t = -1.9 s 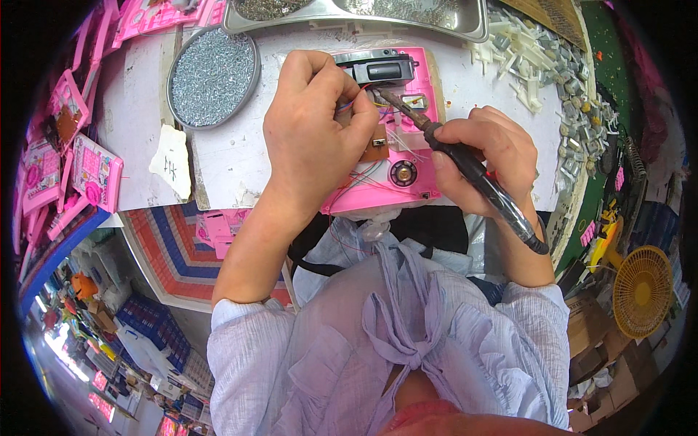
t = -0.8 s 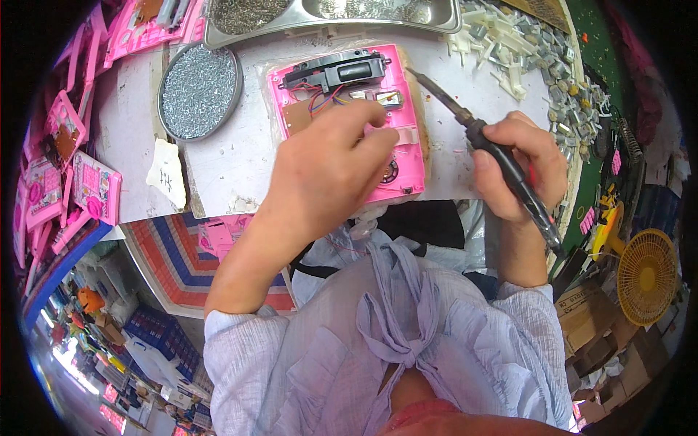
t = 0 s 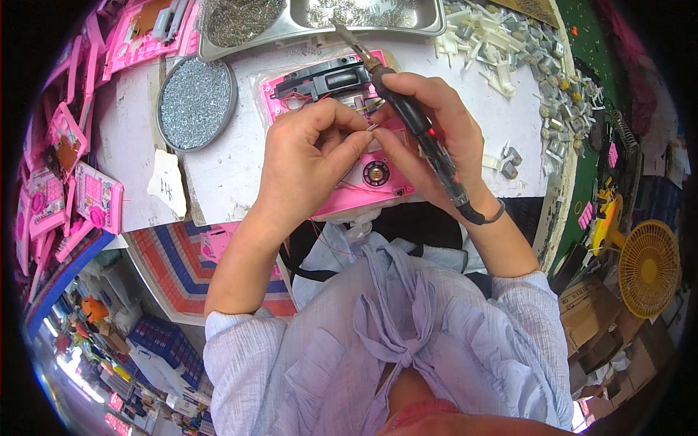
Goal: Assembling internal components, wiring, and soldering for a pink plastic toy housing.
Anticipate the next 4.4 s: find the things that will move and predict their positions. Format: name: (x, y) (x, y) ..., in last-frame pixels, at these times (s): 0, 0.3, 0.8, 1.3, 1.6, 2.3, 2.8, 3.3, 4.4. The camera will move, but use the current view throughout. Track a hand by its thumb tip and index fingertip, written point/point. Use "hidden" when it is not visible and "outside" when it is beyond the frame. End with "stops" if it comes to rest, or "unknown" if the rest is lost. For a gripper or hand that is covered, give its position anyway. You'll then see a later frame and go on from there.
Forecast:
black soldering iron: (412, 117) (444, 146) (481, 200) (477, 197) (496, 193) (483, 198) stops
left hand: (365, 137)/(358, 131) (367, 144)/(365, 136) (363, 161)/(370, 151) (363, 162)/(368, 151) (360, 163)/(365, 152) (360, 166)/(359, 155) (359, 165)/(358, 156) (356, 165)/(364, 153) (363, 170)/(366, 157)
right hand: (382, 125)/(384, 82) (417, 145)/(425, 109) (459, 199)/(456, 181) (455, 197)/(450, 178) (477, 193)/(478, 169) (459, 197)/(458, 178) (463, 196)/(463, 178) (463, 196)/(460, 177) (457, 198)/(456, 180)

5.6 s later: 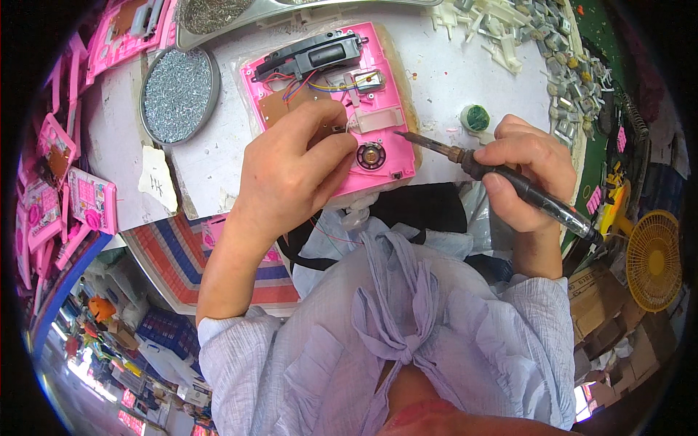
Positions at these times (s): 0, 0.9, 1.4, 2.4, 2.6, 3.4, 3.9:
black soldering iron: (504, 178) (527, 172) (616, 196) hidden hidden hidden hidden
left hand: (343, 154)/(349, 140) (367, 170)/(355, 151) (341, 150)/(339, 126) (329, 168)/(338, 135) (342, 161)/(348, 135) (347, 109)/(355, 85) (344, 118)/(353, 87)
right hand: (483, 179)/(484, 152) (511, 173)/(514, 145) (622, 204)/(624, 183) (611, 141)/(602, 121) (482, 108)/(480, 89) (379, 80)/(397, 73) (381, 119)/(387, 114)

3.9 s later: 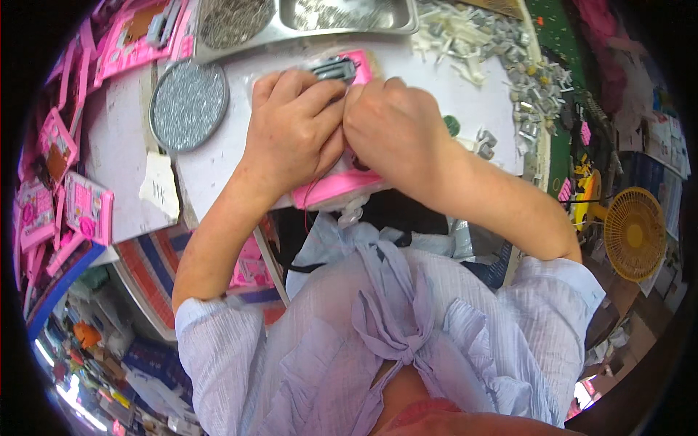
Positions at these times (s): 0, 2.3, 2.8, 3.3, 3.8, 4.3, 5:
pink plastic back cover: hidden (299, 34) (483, 104) (476, 115) (473, 111) (478, 108) (331, 67)
left hand: (338, 128)/(346, 101) (244, 54)/(252, 25) (347, 101)/(348, 76) (353, 78)/(359, 56) (352, 109)/(359, 99) (351, 109)/(361, 94) (287, 87)/(243, 38)
right hand: (369, 128)/(374, 124) (386, 52)/outside (545, 119)/(525, 83) (552, 136)/(527, 87) (555, 131)/(528, 81) (559, 132)/(534, 81) (404, 77)/(402, 33)

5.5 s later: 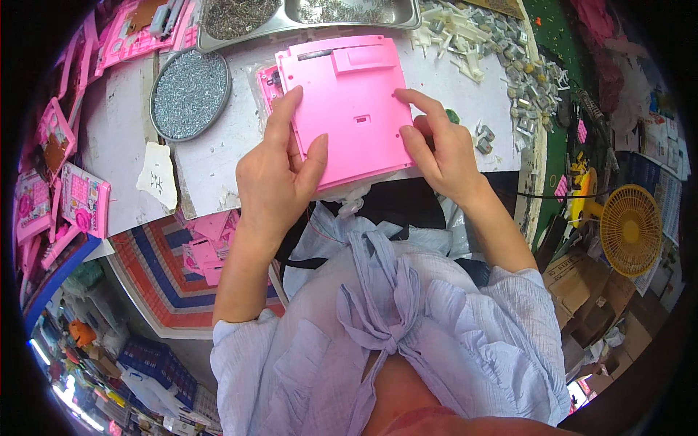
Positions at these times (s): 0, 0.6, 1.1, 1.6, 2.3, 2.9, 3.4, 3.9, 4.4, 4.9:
pink plastic back cover: (347, 111) (327, 116) stops
left hand: (319, 140)/(291, 91) (297, 151)/(269, 110) (292, 162)/(269, 126) (319, 188)/(323, 144) (183, 109)/(180, 109) (181, 95)/(175, 98) (271, 95)/(253, 110) (282, 93)/(250, 112) (275, 92)/(252, 113) (246, 93)/(234, 107)
right hand: (402, 129)/(399, 92) (377, 135)/(364, 100) (372, 147)/(356, 105) (396, 129)/(371, 92) (200, 70)/(206, 68) (181, 55)/(188, 54) (351, 39)/(356, 37) (357, 47)/(353, 41) (358, 44)/(354, 40) (318, 25)/(311, 18)

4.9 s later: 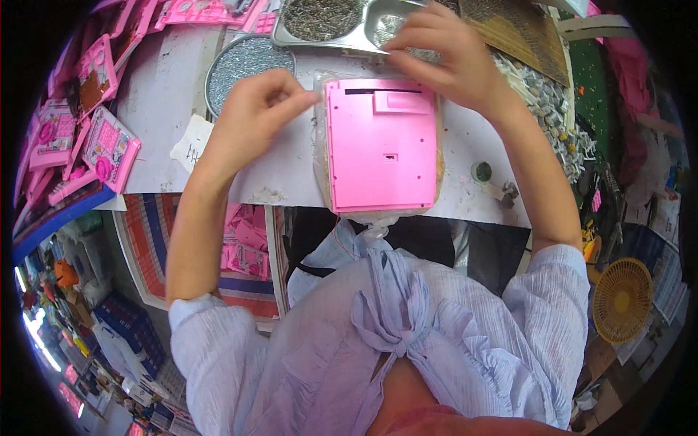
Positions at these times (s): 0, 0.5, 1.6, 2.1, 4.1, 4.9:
left hand: (313, 100)/(296, 109) (271, 152)/(259, 167) (295, 160)/(294, 157) (284, 169)/(283, 163) (245, 70)/(234, 76) (384, 187)/(379, 182)
right hand: (396, 57)/(392, 48) (246, 66)/(252, 61) (455, 160)/(460, 145) (434, 146)/(427, 133) outside (519, 230)/(495, 165)

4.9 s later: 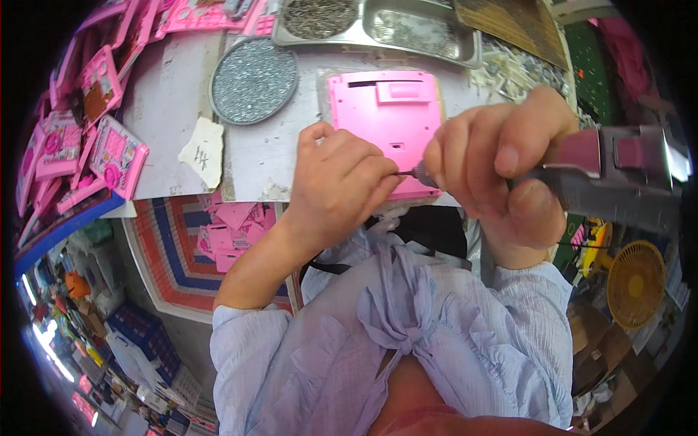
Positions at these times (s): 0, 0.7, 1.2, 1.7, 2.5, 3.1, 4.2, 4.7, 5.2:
grey electric screwdriver: (573, 178) (573, 170) (568, 231) (560, 231) (535, 221) (565, 60) (451, 64) outside (405, 35)
left hand: (392, 177)/(387, 171) (254, 73)/(247, 73) (243, 60)/(234, 61) (358, 158)/(355, 153) (393, 177)/(390, 171) (391, 178)/(389, 173) (344, 155)/(343, 149) (369, 172)/(354, 178) (367, 170)/(357, 169)
right hand: (530, 193)/(498, 132) (552, 180)/(534, 135) (501, 230)/(511, 201) (492, 232)/(503, 203) (449, 200)/(472, 188) (487, 48)/(496, 62) (450, 111)/(410, 87) (301, 45)/(326, 40) (296, 87)/(311, 69)

